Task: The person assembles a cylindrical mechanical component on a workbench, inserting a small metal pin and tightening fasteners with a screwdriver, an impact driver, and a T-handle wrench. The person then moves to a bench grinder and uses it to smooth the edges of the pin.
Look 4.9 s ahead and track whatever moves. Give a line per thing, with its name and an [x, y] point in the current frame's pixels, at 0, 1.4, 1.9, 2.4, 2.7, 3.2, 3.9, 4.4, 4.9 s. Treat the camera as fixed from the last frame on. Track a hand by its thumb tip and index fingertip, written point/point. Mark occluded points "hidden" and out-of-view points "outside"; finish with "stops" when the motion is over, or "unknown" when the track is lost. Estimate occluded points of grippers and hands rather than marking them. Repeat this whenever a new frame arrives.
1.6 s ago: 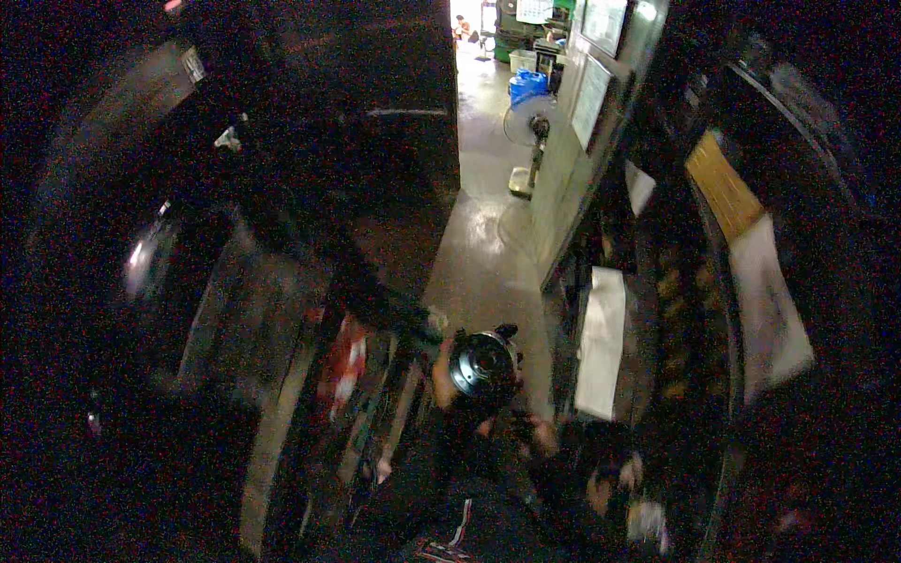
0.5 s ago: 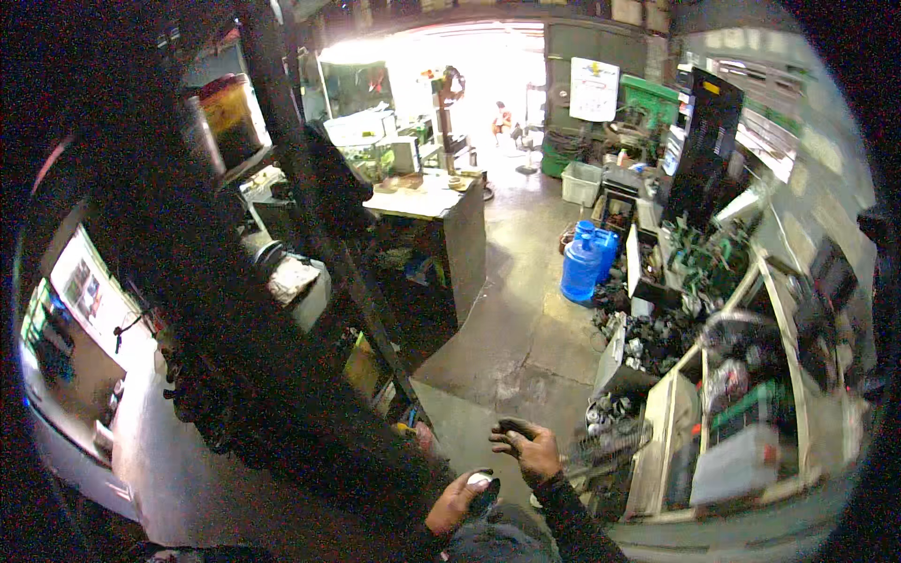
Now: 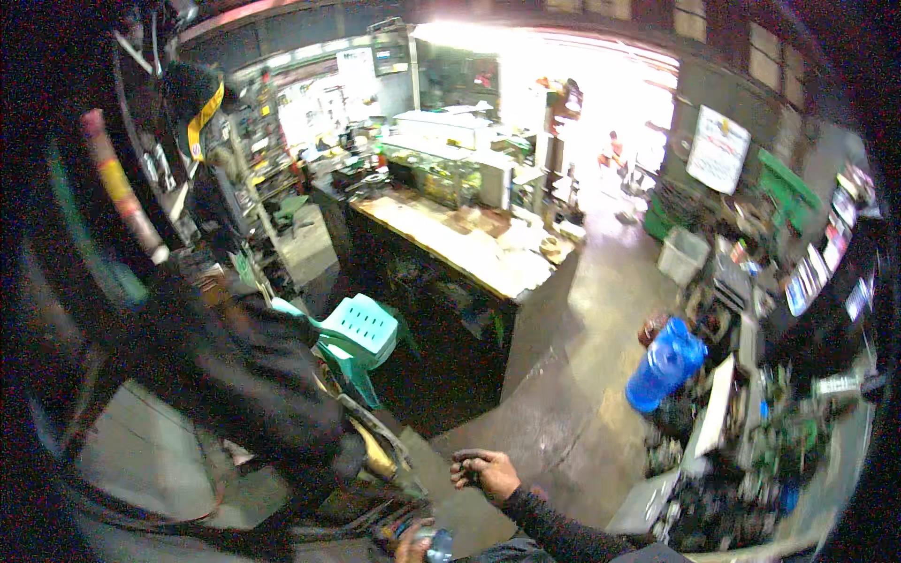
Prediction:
round silver motor end cap: [435, 543] [322, 262] [287, 212] [313, 151] [334, 133] [350, 124] stops
small silver screw: hidden hidden [306, 197] hidden hidden hidden [332, 147] stops
left hand: [423, 538]/[434, 527] [312, 257]/[318, 259] [280, 207]/[287, 209] [310, 149]/[316, 149] [331, 139]/[339, 127] [342, 128]/[359, 120] stops
right hand: [465, 462]/[453, 457] [362, 218]/[362, 223] [306, 195]/[304, 198] [316, 171]/[315, 174] [325, 157]/[326, 160] [330, 156]/[332, 157] [330, 146]/[333, 149] stops

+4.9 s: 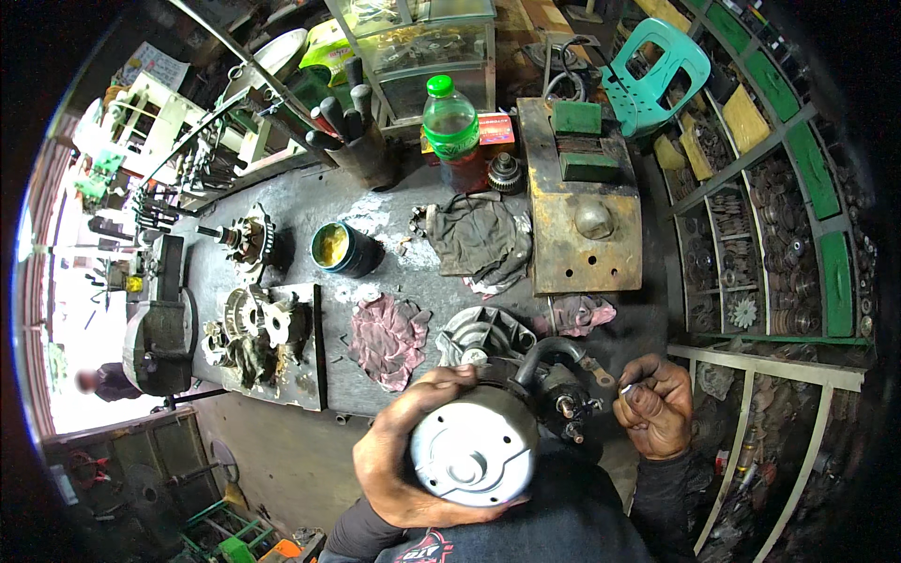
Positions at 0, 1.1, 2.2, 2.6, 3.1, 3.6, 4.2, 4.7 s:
round silver motor end cap: [472, 448] [479, 443] [499, 436] [498, 439] [495, 439] [498, 439] [299, 428] [480, 447]
small silver screw: [625, 390] [644, 372] [681, 391] [672, 385] [674, 370] [664, 369] [667, 382] [667, 371]
left hand: [515, 504]/[441, 386] [507, 484]/[458, 379] [509, 475]/[478, 369] [517, 479]/[478, 374] [529, 488]/[466, 369] [491, 488]/[481, 380] [261, 394]/[275, 332] [550, 477]/[438, 386]
right hand: [636, 392]/[624, 381] [654, 373]/[640, 365] [690, 396]/[674, 376] [683, 390]/[671, 374] [684, 372]/[672, 360] [674, 372]/[662, 360] [679, 381]/[665, 372] [679, 373]/[662, 360]

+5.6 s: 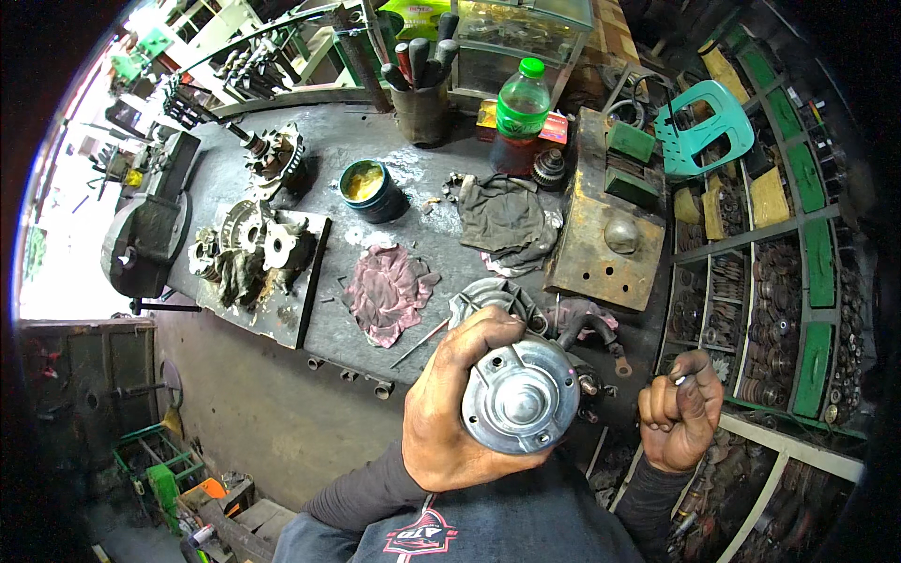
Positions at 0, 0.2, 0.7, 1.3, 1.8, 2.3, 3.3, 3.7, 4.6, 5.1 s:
round silver motor end cap: [520, 397] [520, 395] [481, 412] [521, 391] [524, 389] [520, 395] stops
small silver screw: [681, 380] [726, 371] hidden hidden hidden [616, 360] [568, 378] [572, 383] [580, 391] [583, 385]
left hand: [544, 438]/[506, 327] [548, 435]/[515, 318] [557, 418]/[527, 315] [557, 420]/[535, 316] [541, 426]/[527, 315] [533, 438]/[506, 318] [535, 446]/[519, 324] [540, 436]/[534, 324] [544, 437]/[536, 322] [547, 442]/[535, 317]
right hand: [695, 383]/[676, 369] [744, 381]/[702, 359] [402, 336]/[431, 299] [425, 263]/[430, 220] [518, 249]/[543, 224] [616, 374]/[628, 349] [589, 404]/[587, 369] [591, 407]/[587, 376] [591, 404]/[592, 369] [601, 417]/[589, 371]

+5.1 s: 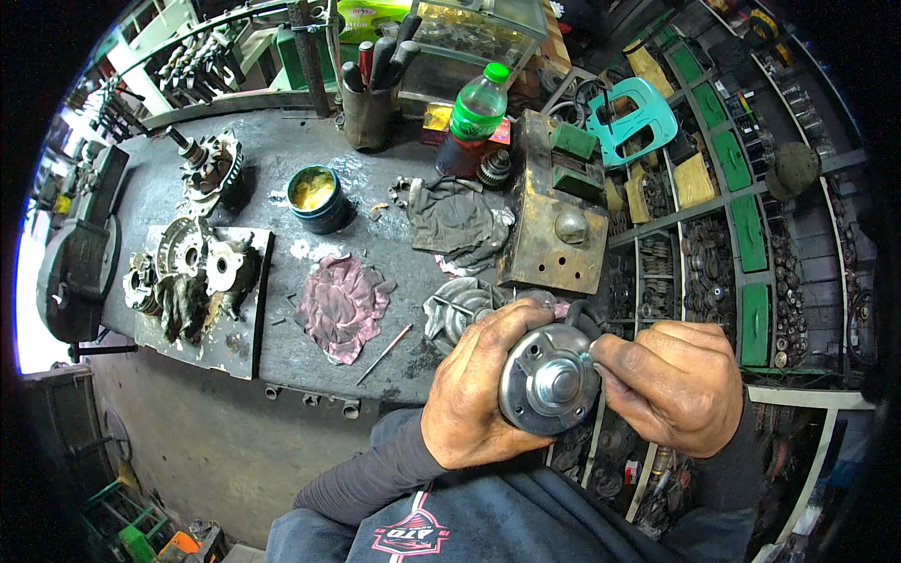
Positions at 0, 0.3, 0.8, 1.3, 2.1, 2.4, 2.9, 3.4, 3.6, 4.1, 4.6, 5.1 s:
small silver screw: [590, 362] [590, 356] [613, 349] [608, 350] [627, 354] [600, 354] [593, 355] stops
small silver screw: hidden hidden hidden hidden hidden hidden hidden hidden [672, 371] [573, 436] [516, 417] [520, 414]
left hand: [557, 422]/[542, 307] [543, 414]/[539, 307] [476, 413]/[423, 291] [527, 450]/[491, 300] [447, 425]/[398, 338] [498, 442]/[469, 332] [561, 417]/[556, 306] [562, 421]/[551, 306] [538, 442]/[485, 331] [531, 441]/[490, 328] [556, 420]/[542, 312] [555, 423]/[549, 311]
right hand: [610, 386]/[601, 346] [616, 382]/[604, 348] [625, 360]/[624, 347] [637, 367]/[612, 343] [643, 360]/[637, 329] [627, 370]/[621, 351] [613, 373]/[623, 350] [618, 367]/[629, 350] [658, 376]/[648, 368] [556, 470]/[585, 431] [543, 441]/[532, 411] [550, 438]/[545, 401]

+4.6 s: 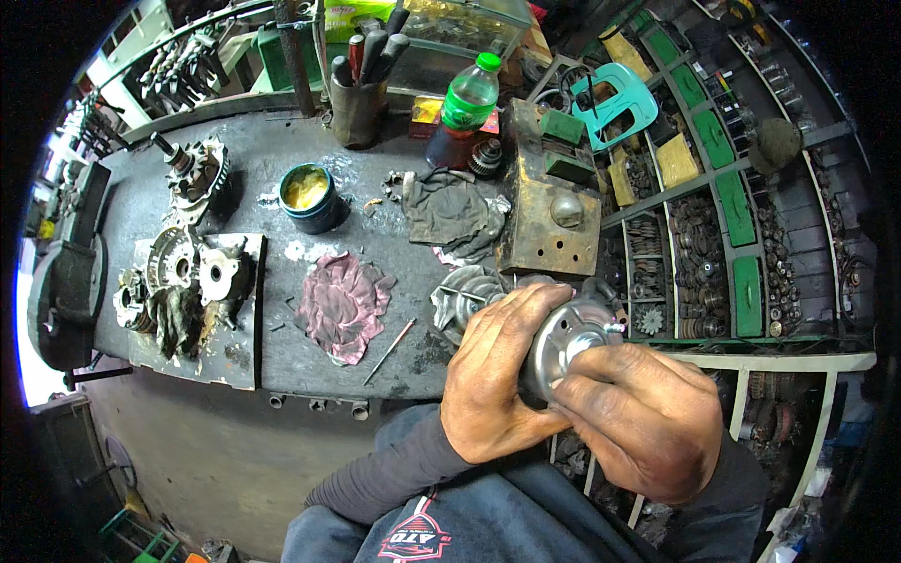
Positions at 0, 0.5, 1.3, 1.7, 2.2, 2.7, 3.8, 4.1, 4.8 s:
round silver motor end cap: [570, 345] [576, 344] [584, 346] [583, 352] [550, 346] [558, 336] [583, 327] [586, 326] [589, 322]
blue-handled flat screwdriver: hidden hidden hidden hidden hidden [861, 394] [793, 429] [774, 429] [729, 442]
left hand: [579, 397]/[561, 290] [578, 401]/[567, 289] [575, 398]/[570, 287] [551, 408]/[536, 289] [579, 394]/[549, 278] [568, 382]/[552, 277] [570, 403]/[553, 274] stops
right hand: [576, 417]/[565, 387] [582, 413]/[576, 376] [578, 408]/[581, 380] [629, 369]/[646, 342] [500, 344]/[508, 321] [817, 378]/[827, 302] [782, 401]/[794, 358] [754, 398]/[767, 354] [764, 434]/[771, 401]

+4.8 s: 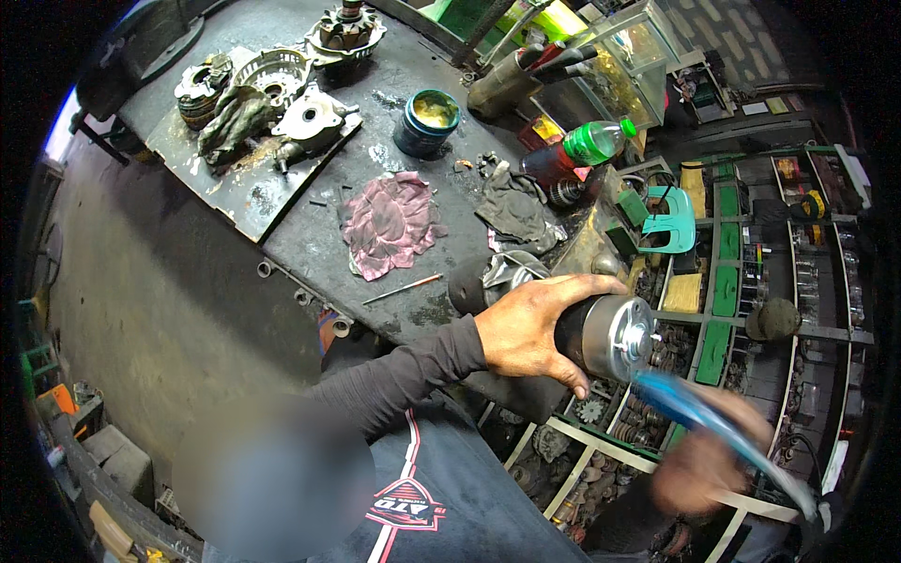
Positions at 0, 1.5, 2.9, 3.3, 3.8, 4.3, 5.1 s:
blue-handled flat screwdriver: [725, 431] [783, 338] [726, 280] [716, 394] [545, 379] hidden hidden
small silver screw: [624, 346] [624, 346] [624, 346] [624, 346] [495, 326] [644, 345] [669, 363]
left hand: [579, 397]/[619, 285] [575, 387]/[602, 282] [561, 381]/[577, 264] [559, 382]/[574, 263] [461, 331]/[460, 264] [572, 380]/[581, 338] [578, 338]/[609, 331]
right hand: [739, 446]/[747, 424] [756, 333]/[760, 318] [710, 299]/[709, 289] [690, 387]/[699, 368] [532, 389]/[543, 392] [505, 376]/[522, 370] [487, 369]/[503, 362]

